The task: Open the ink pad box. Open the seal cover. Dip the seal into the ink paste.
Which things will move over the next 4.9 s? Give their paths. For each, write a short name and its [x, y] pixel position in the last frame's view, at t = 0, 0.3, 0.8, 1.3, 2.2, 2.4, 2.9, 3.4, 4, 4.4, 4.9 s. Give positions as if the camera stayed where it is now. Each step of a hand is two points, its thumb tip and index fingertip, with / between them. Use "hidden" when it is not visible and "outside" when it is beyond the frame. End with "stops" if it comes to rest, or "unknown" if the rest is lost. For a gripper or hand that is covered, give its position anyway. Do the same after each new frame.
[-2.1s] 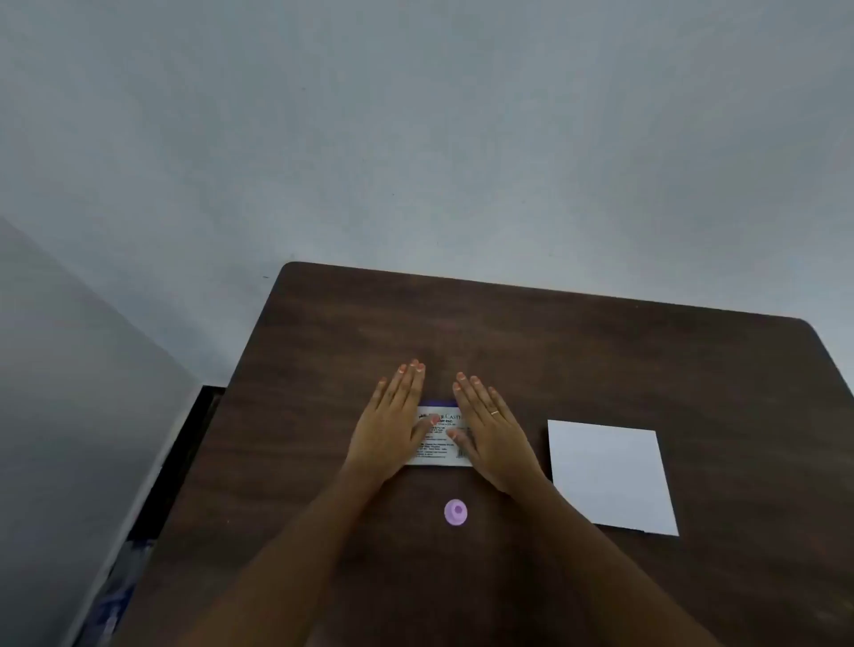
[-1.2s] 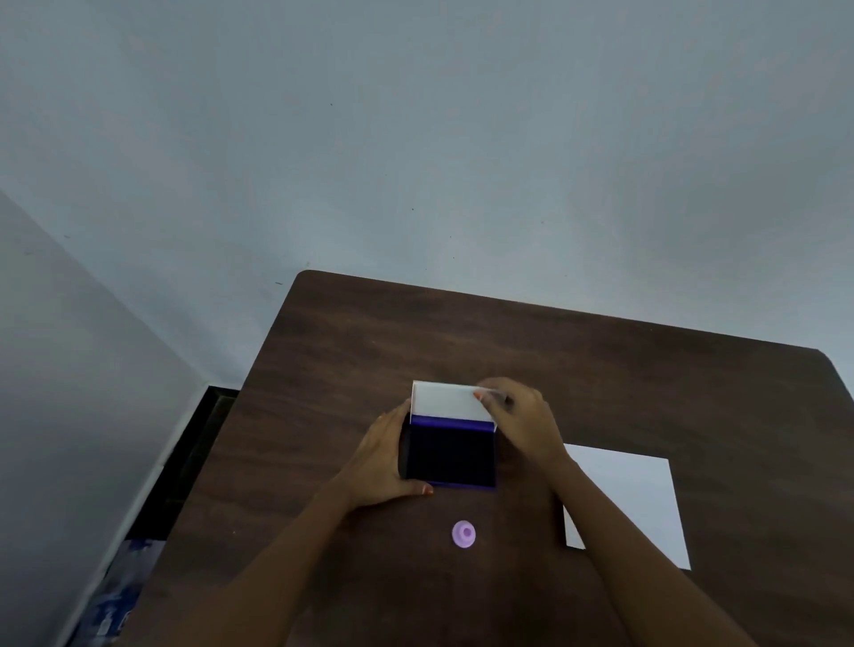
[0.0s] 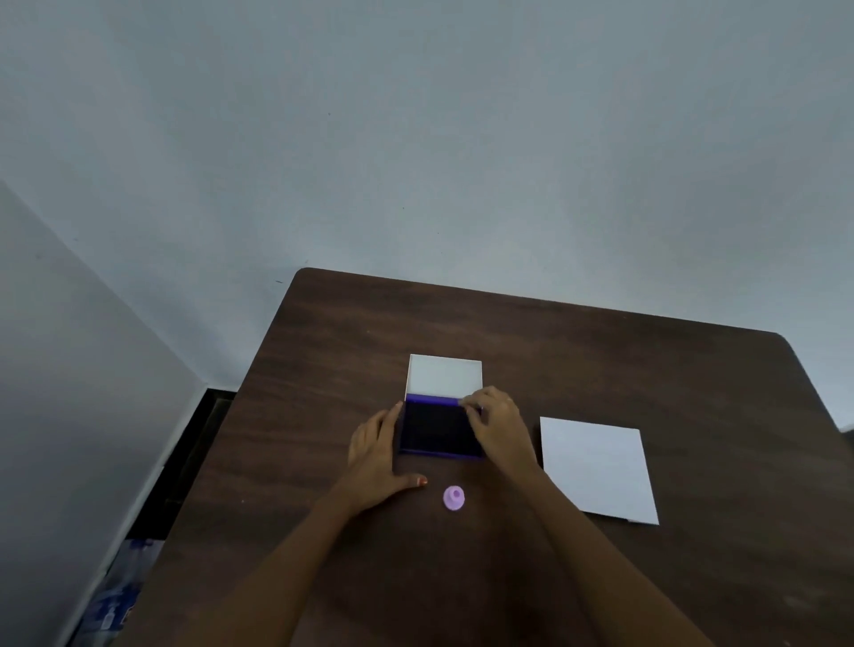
small pink seal stamp: [455, 496] [455, 493] [459, 487] [474, 475] [482, 438] [465, 436] [424, 412] stops
round pink seal cover with yellow smiley: [454, 503] [450, 499] [444, 494] [437, 485] [448, 505] stops
left hand: [429, 477]/[400, 398] [433, 506]/[419, 434] [451, 507]/[451, 482] [442, 493]/[443, 481] [422, 455]/[424, 438] [400, 440]/[403, 420] [418, 447]/[405, 387] stops
right hand: [470, 407]/[462, 404] [431, 492]/[437, 474] [448, 488]/[451, 478] [471, 474]/[467, 467] [483, 439]/[478, 431] [469, 429]/[464, 421] [427, 399]/[426, 404] [414, 405]/[419, 411] [415, 400]/[424, 406] [416, 400]/[423, 408] [413, 403]/[416, 402]

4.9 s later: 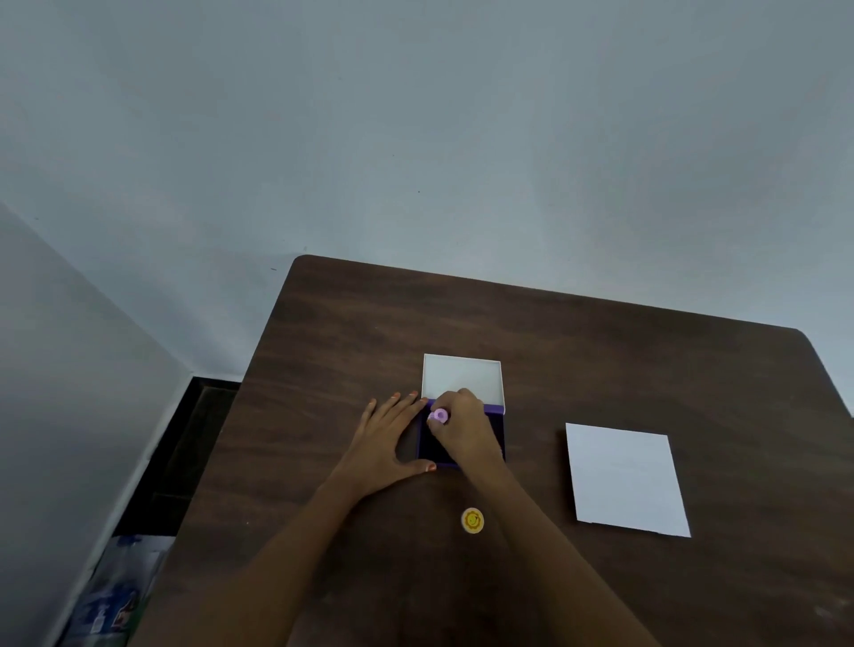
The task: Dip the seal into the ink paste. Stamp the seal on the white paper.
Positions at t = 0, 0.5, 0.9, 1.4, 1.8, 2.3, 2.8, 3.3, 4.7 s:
small pink seal stamp: [439, 418] [522, 403] [662, 437] [636, 431] [587, 434] [575, 434] [569, 441] [570, 439] [634, 426]
left hand: [436, 459]/[424, 393] [447, 432]/[437, 386] [559, 452]/[559, 440] [591, 508]/[564, 420] stops
right hand: [432, 409]/[433, 408] [531, 403]/[526, 397] [671, 437]/[659, 429] [643, 425]/[644, 426] [587, 422]/[591, 421] [573, 424]/[575, 426] [573, 426]/[574, 433] [571, 424]/[575, 433] [632, 424]/[627, 420]

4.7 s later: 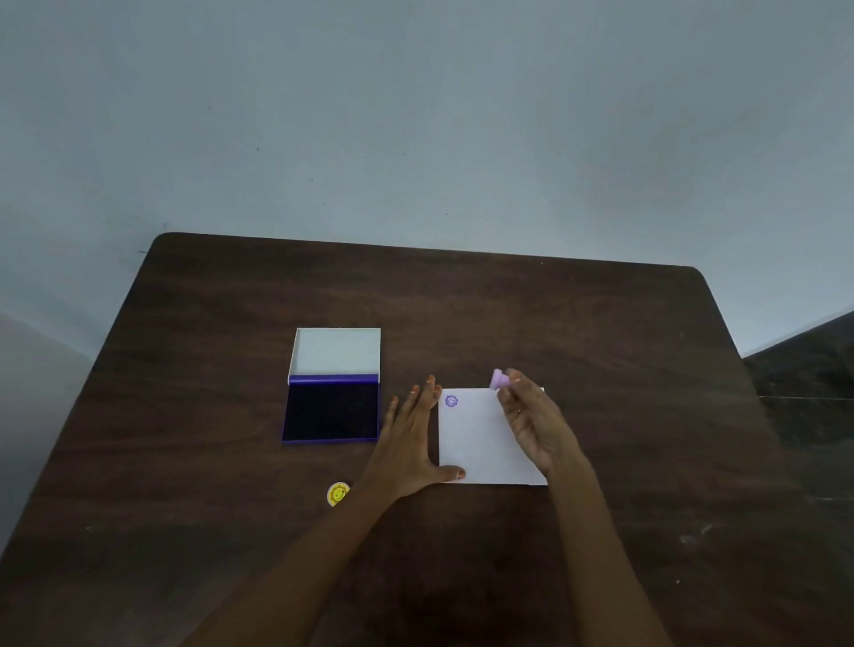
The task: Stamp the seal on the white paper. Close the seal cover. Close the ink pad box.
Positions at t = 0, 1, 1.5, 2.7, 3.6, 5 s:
small pink seal stamp: [500, 380] [536, 372] [519, 434] [353, 522] [348, 512] [342, 481]
left hand: [468, 469]/[438, 377] [468, 466]/[437, 378] [385, 458]/[381, 418] [323, 514]/[341, 493] [331, 521]/[341, 498] [258, 381]/[262, 367]
right hand: [501, 379]/[491, 376] [543, 374]/[529, 371] [528, 432]/[513, 428] [346, 517]/[352, 507] [327, 512]/[346, 492] [381, 368]/[381, 365]

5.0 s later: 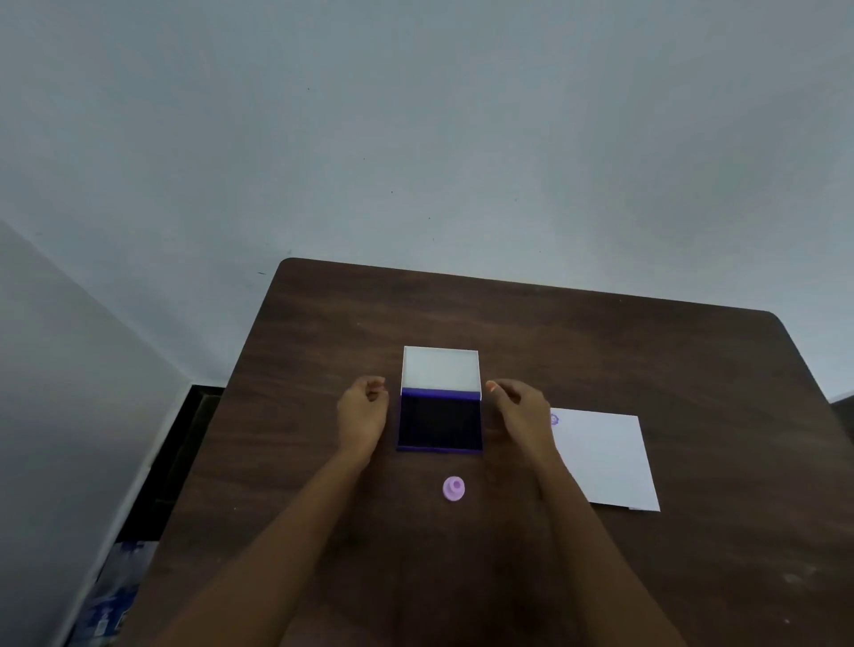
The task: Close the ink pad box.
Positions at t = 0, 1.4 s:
purple ink pad box with white lid: [440, 398] [438, 419]
left hand: [379, 390]/[380, 379] [400, 432]/[396, 418]
right hand: [490, 385]/[486, 383] [480, 432]/[478, 420]

